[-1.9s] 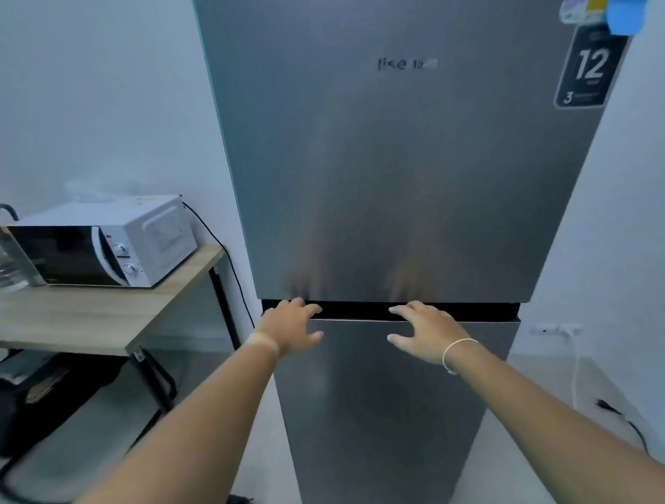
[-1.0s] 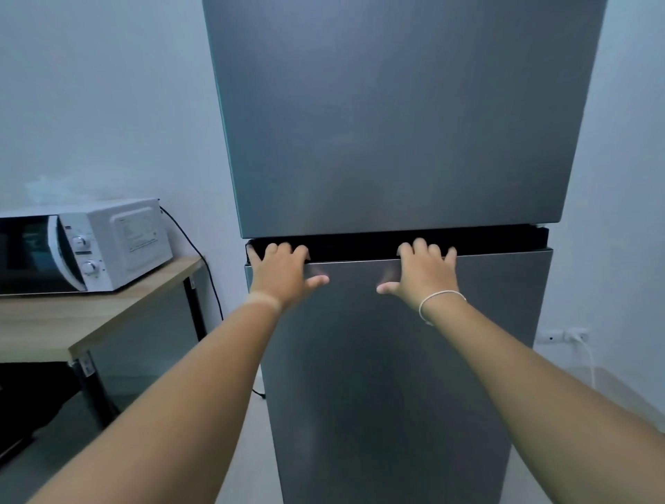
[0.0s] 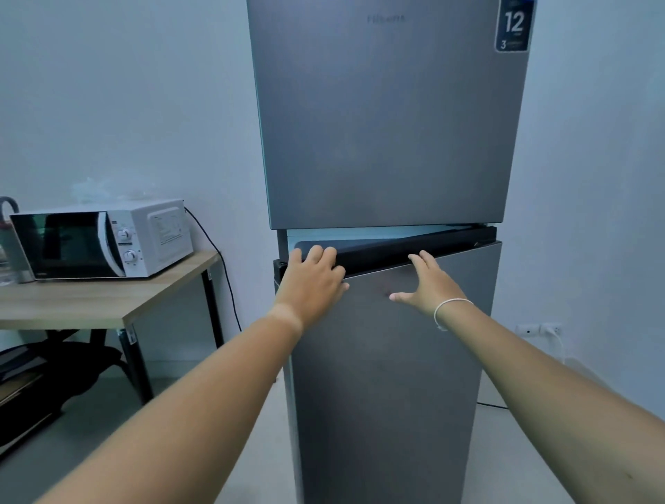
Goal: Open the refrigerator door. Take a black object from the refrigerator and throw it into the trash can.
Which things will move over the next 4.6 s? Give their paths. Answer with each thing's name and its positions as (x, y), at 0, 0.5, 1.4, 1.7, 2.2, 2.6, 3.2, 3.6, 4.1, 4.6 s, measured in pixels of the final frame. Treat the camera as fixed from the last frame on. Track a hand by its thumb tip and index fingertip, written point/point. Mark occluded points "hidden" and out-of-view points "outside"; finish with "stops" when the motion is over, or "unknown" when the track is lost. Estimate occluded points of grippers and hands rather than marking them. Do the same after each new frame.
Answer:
grey lower refrigerator door: (390, 379) (436, 487) outside outside outside outside (573, 410) stops
left hand: (340, 293)/(321, 294) (379, 290)/(370, 273) outside outside outside outside (514, 462)/(493, 392) (376, 438)/(371, 396) (345, 458)/(342, 425) (330, 435)/(327, 407)
right hand: (389, 294)/(410, 255) (402, 347)/(434, 278) outside outside outside outside (593, 486)/(562, 405) (424, 453)/(418, 411) (379, 463)/(377, 430) (370, 455)/(373, 425)

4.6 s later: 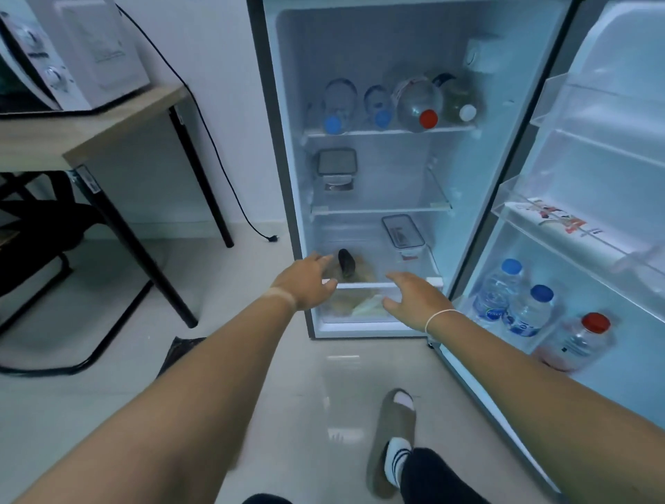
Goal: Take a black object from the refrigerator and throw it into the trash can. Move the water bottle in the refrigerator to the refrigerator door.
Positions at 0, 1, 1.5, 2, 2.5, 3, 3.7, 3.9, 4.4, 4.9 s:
black oblong object: (346, 263) (346, 263) (345, 262) (345, 269) (321, 304) (226, 365) hidden hidden hidden hidden
left hand: (335, 277)/(331, 251) (331, 284)/(331, 275) (340, 256)/(340, 255) (338, 266)/(343, 265) (311, 302)/(320, 297) (214, 367)/(227, 358) (208, 293)/(206, 289) (241, 255)/(240, 251) (325, 178)/(333, 174) (343, 141)/(339, 139)
right hand: (382, 296)/(384, 268) (344, 275)/(352, 264) (349, 258)/(356, 253) (352, 272)/(349, 266) (329, 307)/(326, 300) (236, 365)/(232, 358) (254, 290)/(248, 286) (288, 253)/(280, 248) (375, 188)/(368, 183) (398, 156)/(392, 146)

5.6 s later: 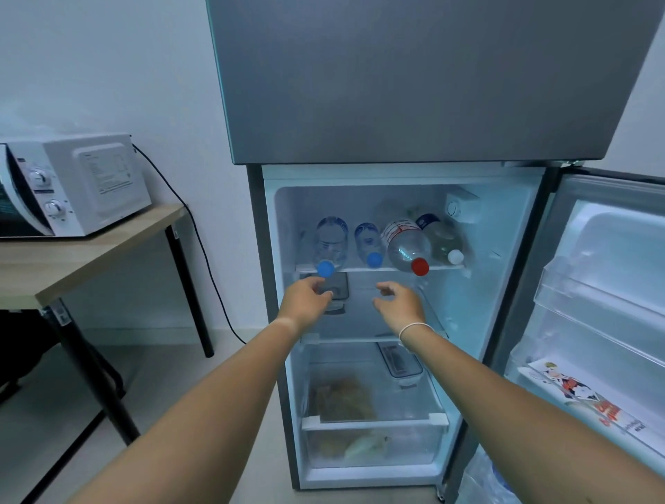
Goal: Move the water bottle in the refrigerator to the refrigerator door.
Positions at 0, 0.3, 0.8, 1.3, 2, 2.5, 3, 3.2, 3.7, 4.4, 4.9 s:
small water bottle with blue cap and label: (369, 244) (369, 244) (367, 242) (369, 243) (381, 270) (433, 359) outside outside outside outside outside
left hand: (328, 290)/(321, 277) (328, 276)/(324, 256) (340, 258)/(338, 232) (343, 260)/(338, 235) (353, 271)/(348, 240) (411, 311)/(403, 269) (531, 426)/(533, 372) (584, 463)/(597, 407) outside outside outside
right hand: (378, 299)/(377, 285) (370, 274)/(371, 259) (368, 262)/(370, 249) (366, 265)/(372, 257) (387, 284)/(400, 288) (470, 369)/(475, 375) outside outside outside outside outside

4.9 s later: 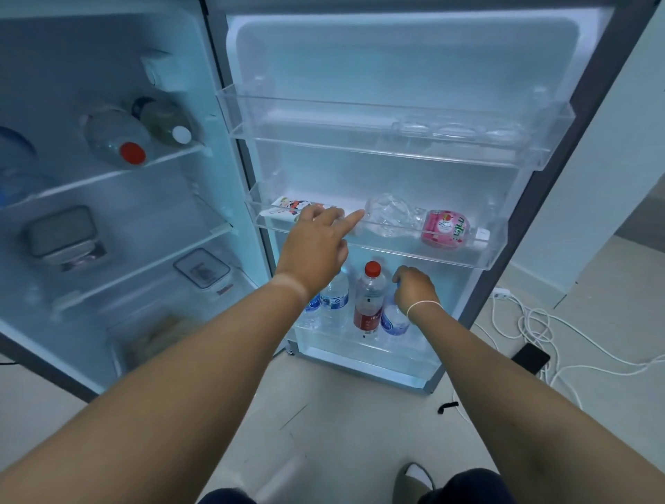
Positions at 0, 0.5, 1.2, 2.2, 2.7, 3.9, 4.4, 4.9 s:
clear bottle with pink label: (428, 223) (428, 223) (410, 223) (432, 295) (431, 339) (420, 331) (420, 337) (420, 337)
left hand: (343, 230)/(358, 196) (345, 232)/(360, 197) (332, 231)/(334, 207) (314, 222)/(336, 204) (320, 224)/(337, 202) (322, 224)/(340, 200) (321, 229)/(336, 202) (263, 257)/(272, 218)
right hand: (407, 291)/(399, 280) (401, 292)/(390, 277) (420, 228)/(434, 228) (436, 300)/(442, 279) (431, 344)/(444, 325) (422, 326)/(418, 302) (429, 325)/(419, 290) (387, 312)/(374, 287)

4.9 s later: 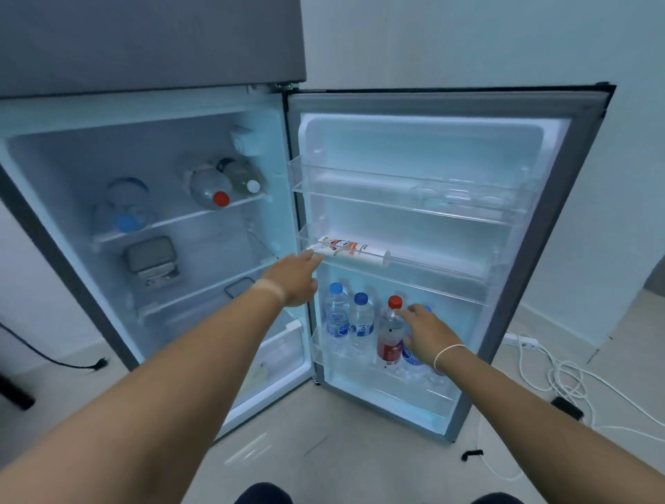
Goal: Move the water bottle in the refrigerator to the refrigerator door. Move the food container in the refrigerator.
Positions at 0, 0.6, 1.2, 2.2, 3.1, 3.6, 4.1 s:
long clear lidded food container: (240, 288) (240, 288) (240, 288) (240, 288) (249, 304) (236, 308) (219, 285)
left hand: (314, 278)/(321, 250) (213, 321)/(215, 288) (193, 338)/(186, 312) (243, 305)/(232, 307) (247, 324)/(238, 323) (234, 333)/(235, 325) (212, 310)/(209, 306)
right hand: (408, 332)/(398, 312) (298, 330)/(292, 305) (253, 332)/(252, 307) (257, 296)/(270, 289) (266, 315)/(270, 315) (260, 324)/(257, 323) (243, 302)/(242, 304)

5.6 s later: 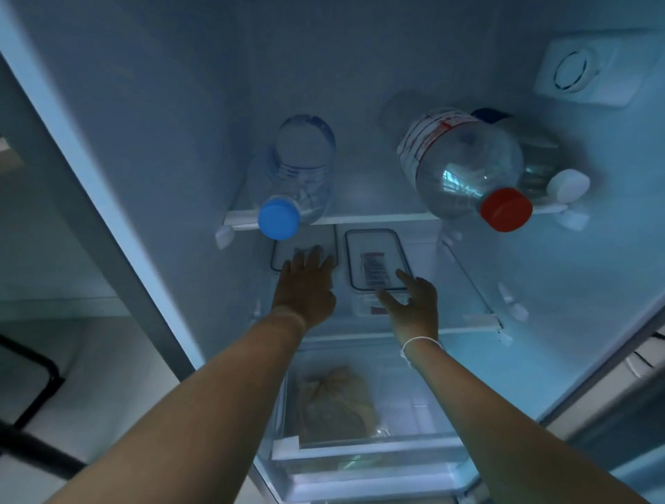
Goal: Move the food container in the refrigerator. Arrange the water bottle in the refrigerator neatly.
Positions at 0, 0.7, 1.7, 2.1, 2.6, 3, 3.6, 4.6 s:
long clear lidded food container: (376, 263) (372, 247) (407, 300) stops
clear unlabelled bottle with blue cap: (298, 173) (298, 173) (298, 173) (298, 173) (298, 173) (300, 155) (342, 151) (384, 139)
left hand: (329, 289)/(330, 251) (328, 297)/(327, 255) (337, 322)/(330, 258) (333, 359)/(330, 251) (310, 263)/(308, 166) (296, 227)/(305, 153) (364, 212)/(350, 138) (502, 253)/(481, 133)
right hand: (381, 289)/(396, 270) (376, 267)/(391, 247) (415, 318)/(449, 279) (464, 385)/(513, 301) (483, 312)/(538, 204) (461, 238)/(483, 147) (491, 215)/(490, 146) (582, 254)/(572, 158)

